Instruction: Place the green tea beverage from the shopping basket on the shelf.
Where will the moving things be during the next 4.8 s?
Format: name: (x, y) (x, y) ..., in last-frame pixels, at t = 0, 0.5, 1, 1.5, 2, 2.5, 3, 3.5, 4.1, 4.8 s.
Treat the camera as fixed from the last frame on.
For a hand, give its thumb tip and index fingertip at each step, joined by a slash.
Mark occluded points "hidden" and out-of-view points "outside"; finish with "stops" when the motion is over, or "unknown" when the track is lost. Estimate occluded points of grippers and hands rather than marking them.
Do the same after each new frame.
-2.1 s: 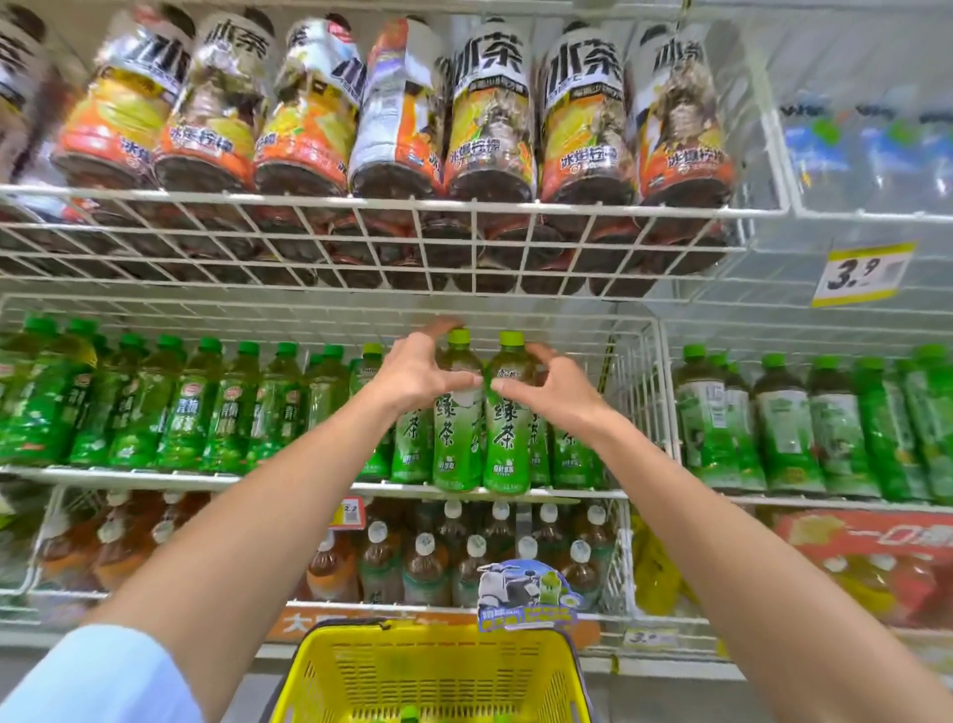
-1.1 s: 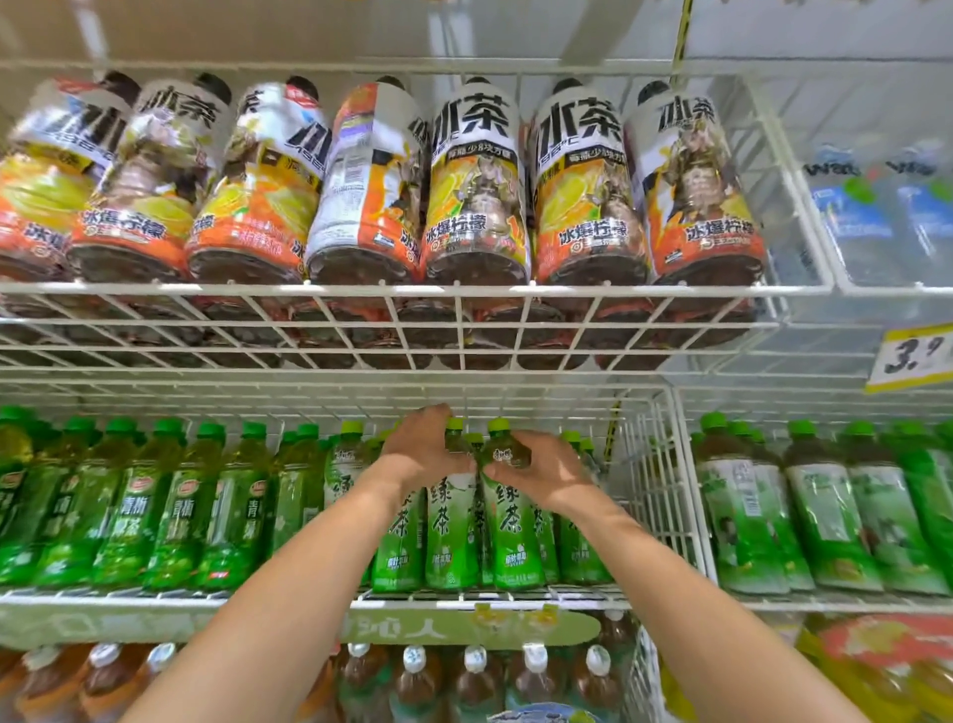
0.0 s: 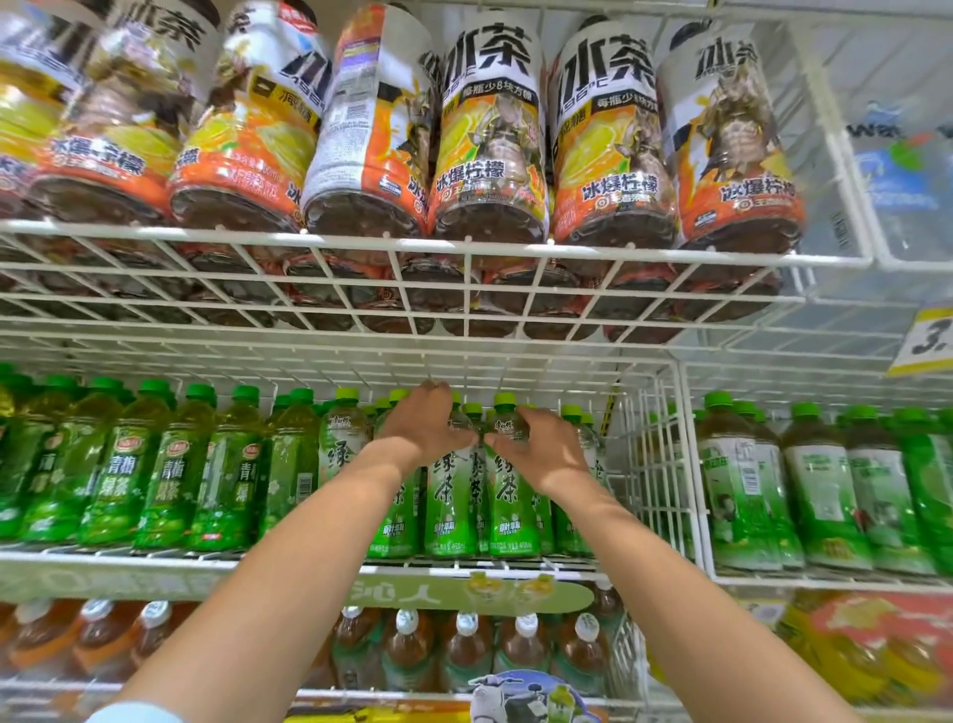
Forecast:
left hand: (473, 436)/(446, 410) (448, 463)/(408, 462) (411, 640)/(373, 581) outside/(360, 691) outside outside outside outside outside outside
right hand: (485, 435)/(517, 413) (479, 461)/(494, 419) (437, 627)/(462, 545) outside/(432, 659) outside outside outside outside outside outside

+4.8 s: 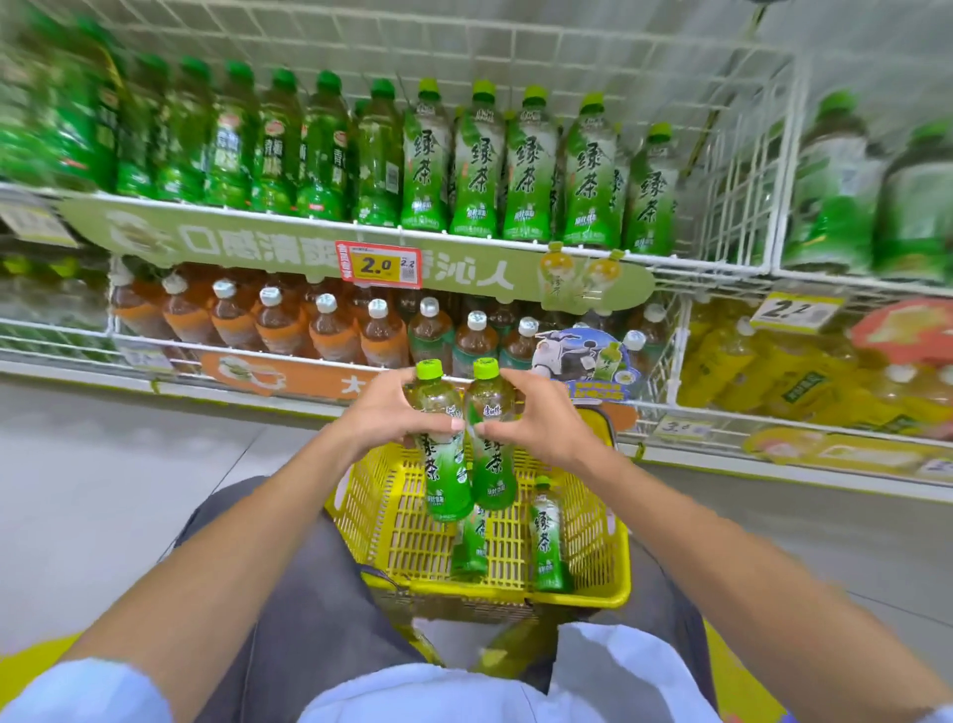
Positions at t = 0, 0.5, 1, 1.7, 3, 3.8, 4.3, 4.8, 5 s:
green tea bottle: (441, 444) (497, 351) (615, 175) (667, 151) (644, 186) (642, 191) (641, 194) (647, 181) (647, 181)
green tea bottle: (490, 437) (566, 340) (695, 183) (731, 151) (706, 194) (704, 198) (705, 199) stops
left hand: (467, 426)/(452, 393) (538, 314)/(511, 277) (679, 121)/(584, 63) (705, 114)/(677, 50) (679, 144)/(645, 107) (679, 146)/(644, 113) (676, 151)/(645, 117) (685, 85)/(650, 84) (671, 90)/(618, 112)
right hand: (473, 429)/(498, 370) (546, 316)/(577, 249) (670, 155)/(712, 98) (712, 134)/(732, 103) (686, 174)/(700, 132) (689, 165)/(703, 134) (692, 166)/(703, 144) (684, 97)/(693, 99) (689, 97)/(700, 102)

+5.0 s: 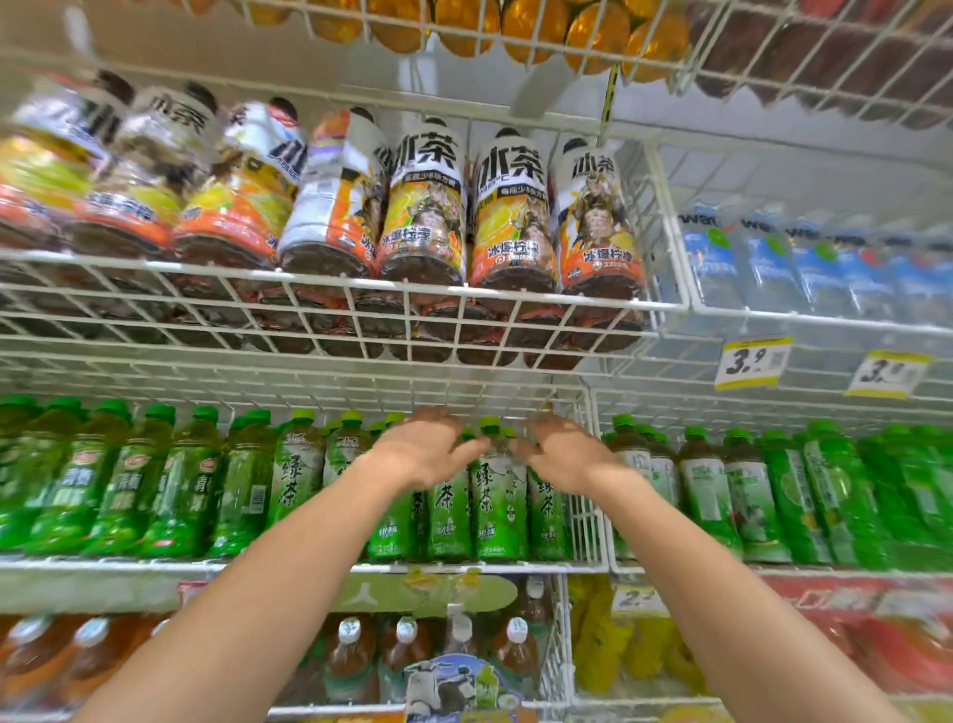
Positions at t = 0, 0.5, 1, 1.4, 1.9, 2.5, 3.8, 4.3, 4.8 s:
left hand: (489, 444)/(458, 444) (378, 582)/(326, 564) (293, 703)/(243, 684) outside outside outside outside outside outside
right hand: (507, 441)/(522, 431) (432, 568)/(458, 532) (309, 700)/(349, 647) outside outside outside outside outside outside

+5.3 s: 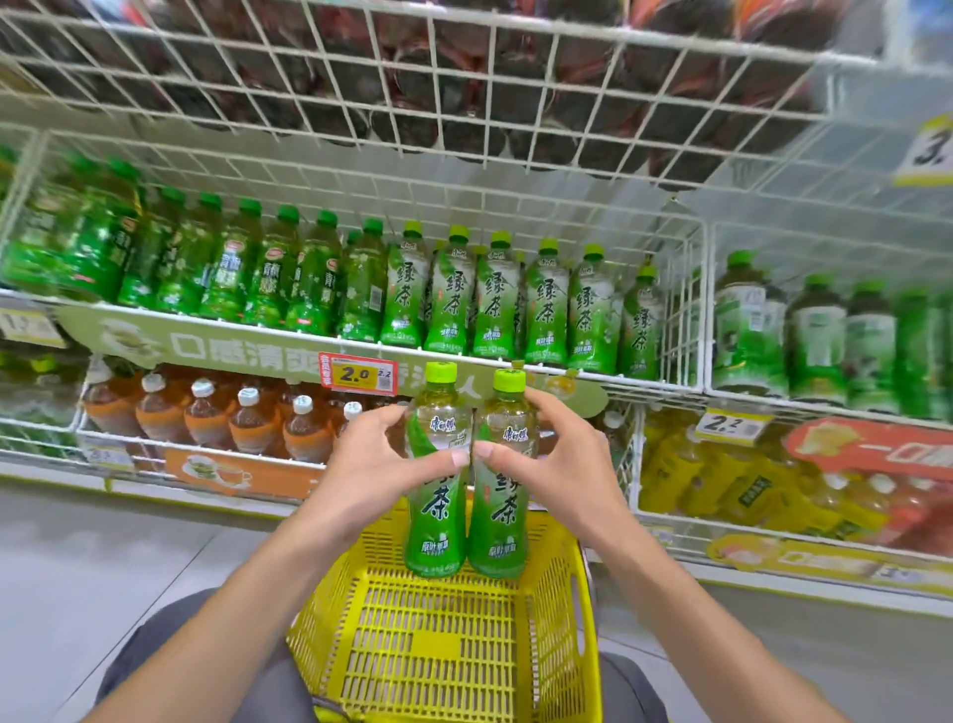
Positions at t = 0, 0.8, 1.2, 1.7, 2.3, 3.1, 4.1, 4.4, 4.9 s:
green tea bottle: (438, 473) (595, 291) (605, 294) (589, 294) (556, 288) (420, 288) stops
green tea bottle: (502, 476) (664, 289) (663, 294) (646, 309) (639, 320) stops
left hand: (467, 456)/(435, 423) (644, 259)/(564, 230) (646, 264)/(588, 249) (632, 261)/(569, 252) (593, 253)/(542, 236) (453, 251)/(414, 241) (448, 255)/(418, 238) (444, 251)/(414, 236) (444, 222)/(404, 215)
right hand: (480, 448)/(522, 381) (642, 255)/(690, 225) (644, 256)/(686, 235) (624, 275)/(660, 262) (615, 284)/(650, 271) (614, 283)/(652, 276) (611, 287)/(652, 301) (612, 286)/(652, 298) (616, 272)/(657, 260)

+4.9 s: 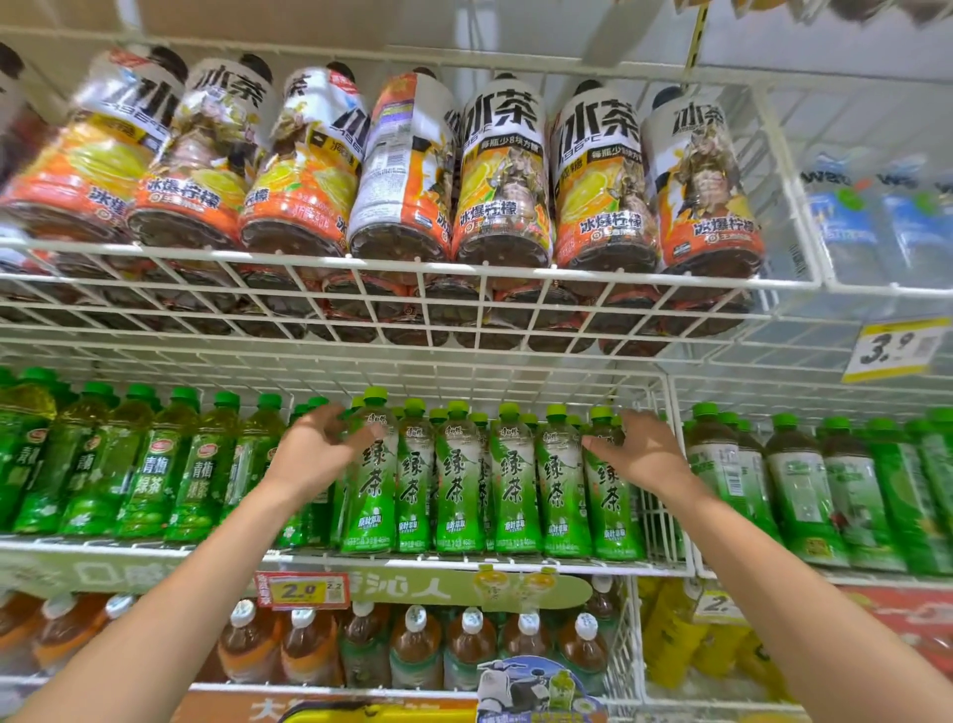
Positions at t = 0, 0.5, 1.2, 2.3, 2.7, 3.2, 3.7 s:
left hand: (390, 424)/(350, 402) (477, 433)/(463, 392) (477, 445)/(464, 413) (537, 448)/(523, 413) (581, 447)/(567, 396) (587, 450)/(562, 411) (593, 437)/(561, 426)
right hand: (581, 439)/(622, 415) (509, 445)/(522, 398) (502, 449)/(510, 414) (548, 438)/(547, 402) (587, 440)/(587, 409) (586, 439)/(589, 403) (590, 432)/(592, 406)

